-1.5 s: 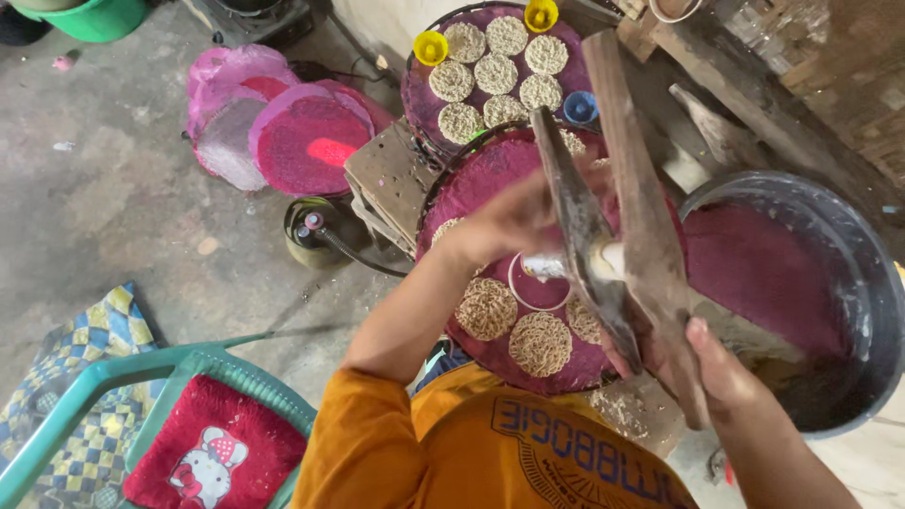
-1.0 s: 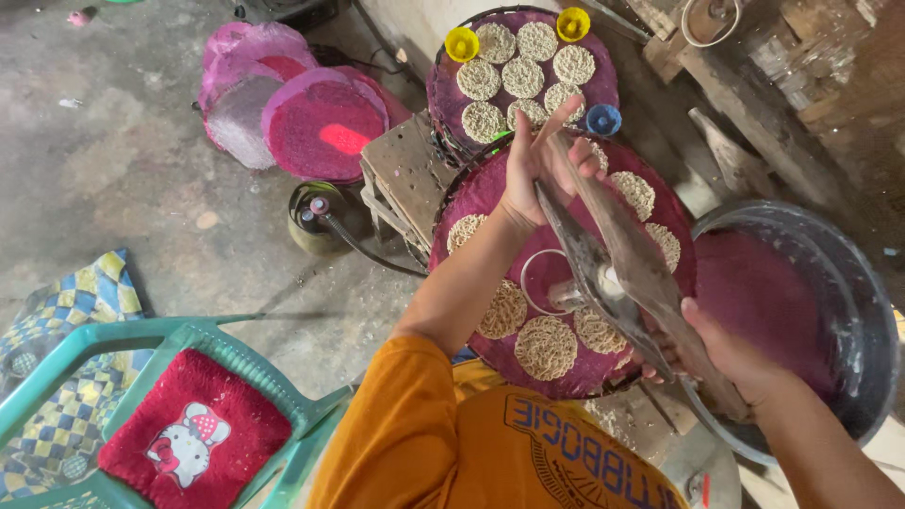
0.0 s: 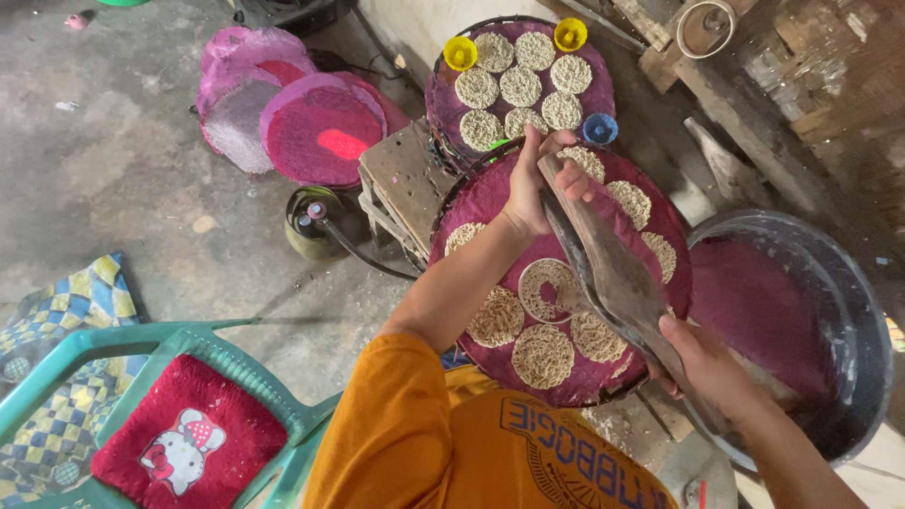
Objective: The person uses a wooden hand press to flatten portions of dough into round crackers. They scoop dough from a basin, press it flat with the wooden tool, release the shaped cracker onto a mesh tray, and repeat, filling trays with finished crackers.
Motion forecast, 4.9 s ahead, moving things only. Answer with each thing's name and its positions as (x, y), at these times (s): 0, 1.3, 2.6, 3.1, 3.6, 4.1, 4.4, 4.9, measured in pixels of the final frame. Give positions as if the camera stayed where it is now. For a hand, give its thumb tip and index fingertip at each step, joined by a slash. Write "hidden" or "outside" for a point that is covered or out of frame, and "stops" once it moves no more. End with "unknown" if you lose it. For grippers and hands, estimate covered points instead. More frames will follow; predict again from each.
wooden press half with white plunger: (622, 283) (666, 266) (412, 273) (420, 267) (409, 265) (409, 265) (411, 265) (488, 261)
dark wooden press half with dough barrel: (584, 276) (626, 270) (454, 323) (462, 331) (457, 323) (450, 339) (450, 327) (588, 338)
white ring mold: (550, 290) (550, 290) (539, 289) (536, 289) (538, 284) (612, 276) stops
left hand: (525, 121)/(573, 136) (503, 139)/(572, 135) (461, 263)/(472, 226) (461, 266)/(473, 229) (455, 266)/(469, 228) (455, 252)/(467, 218) (454, 254)/(466, 220) (512, 279)/(522, 231)
right hand: (665, 319)/(654, 362) (668, 354)/(655, 344) (573, 315)/(563, 308) (571, 288)/(573, 289) (572, 280)/(577, 288) (636, 274)/(645, 277) (632, 277)/(640, 280) (664, 260)/(671, 261)

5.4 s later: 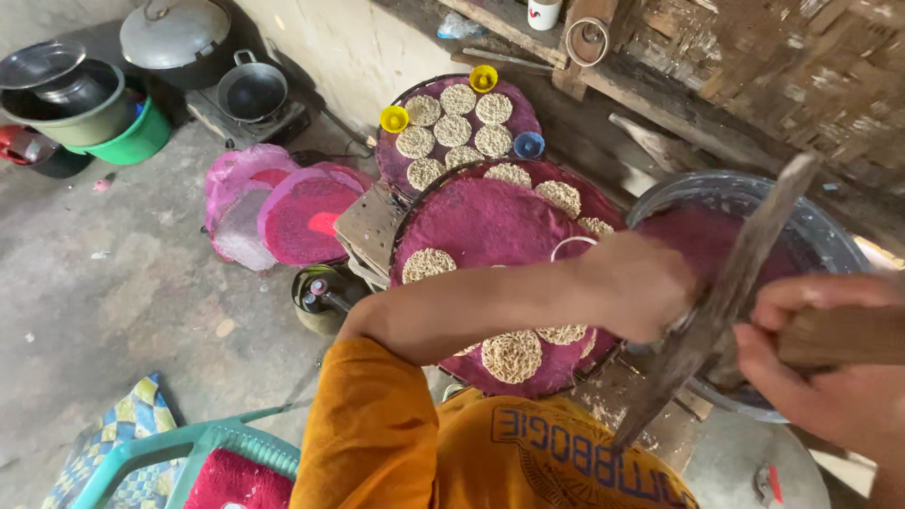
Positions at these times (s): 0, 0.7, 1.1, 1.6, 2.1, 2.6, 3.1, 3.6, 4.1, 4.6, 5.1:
wooden press half with white plunger: (834, 336) (759, 274) (656, 288) (645, 343) (645, 353) (660, 356) (659, 348) (657, 356) (649, 346) (716, 375) (670, 351)
dark wooden press half with dough barrel: (721, 304) (645, 204) (557, 213) (545, 288) (545, 306) (562, 306) (572, 308) (568, 318) (602, 300) (697, 334) (664, 295)
long wooden spatula: hidden (732, 329) (784, 337) (829, 343) (835, 343) (825, 343) (809, 374) (736, 396) (845, 386) outside outside
lump of pale dough: hidden hidden hidden hidden hidden hidden (683, 360) (660, 376) (713, 361) (754, 333) (748, 278)
left hand: (650, 316)/(658, 301) (684, 233)/(726, 184) (588, 236)/(601, 183) (593, 309)/(603, 271) (592, 332)/(598, 295) (607, 333)/(612, 297) (615, 327)/(619, 292) (611, 335)/(616, 300) (622, 333)/(632, 296) (684, 340)/(700, 310) (676, 292)/(670, 276)
right hand: (746, 311)/(801, 275) (767, 294)/(744, 291) (674, 292)/(662, 305) (817, 393)/(807, 372) (758, 358)/(759, 353) (716, 344)/(716, 338) (745, 393)/(747, 397) (689, 407)/(675, 405) (806, 433)/(775, 401) outside/(887, 346) outside/(883, 307)

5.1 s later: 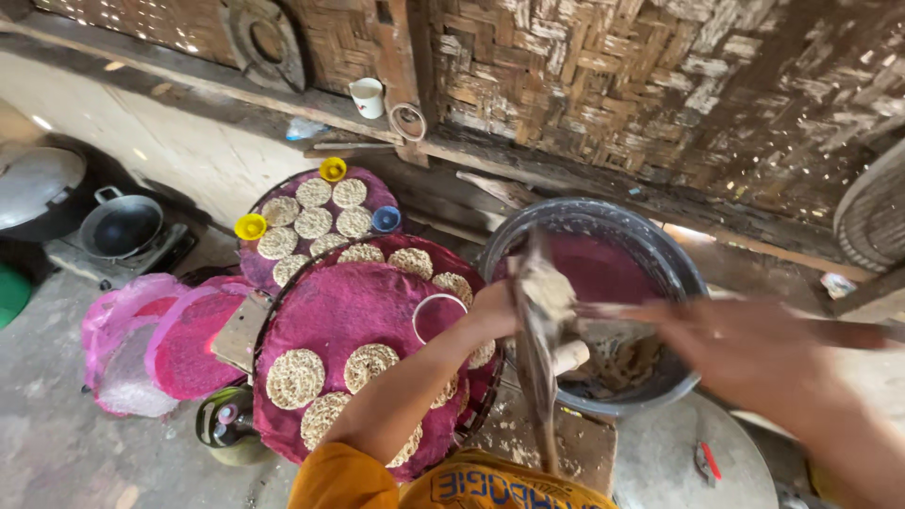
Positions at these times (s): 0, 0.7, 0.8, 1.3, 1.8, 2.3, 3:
wooden press half with white plunger: (554, 368) (552, 369) (544, 369) (548, 375) (550, 379) (590, 384) (579, 367)
dark wooden press half with dough barrel: (534, 318) (537, 314) (527, 305) (534, 300) (553, 315) (569, 305) (558, 293)
long wooden spatula: (693, 320) (698, 312) (696, 291) (699, 296) (678, 304) (603, 303) (636, 302)
lump of pale dough: (549, 293) (553, 293) (537, 285) (542, 285) (562, 303) (569, 288) (578, 261)
left hand: (540, 312)/(535, 299) (544, 322)/(544, 291) (541, 311)/(544, 279) (546, 307)/(543, 280) (548, 318)/(544, 300) (568, 305)/(560, 290) (555, 289)/(549, 273)
right hand: (686, 331)/(640, 289) (673, 324)/(670, 305) (691, 302)/(708, 290) (689, 310)/(711, 289) (647, 316)/(629, 299) (627, 337)/(633, 324) (641, 334)/(653, 322)

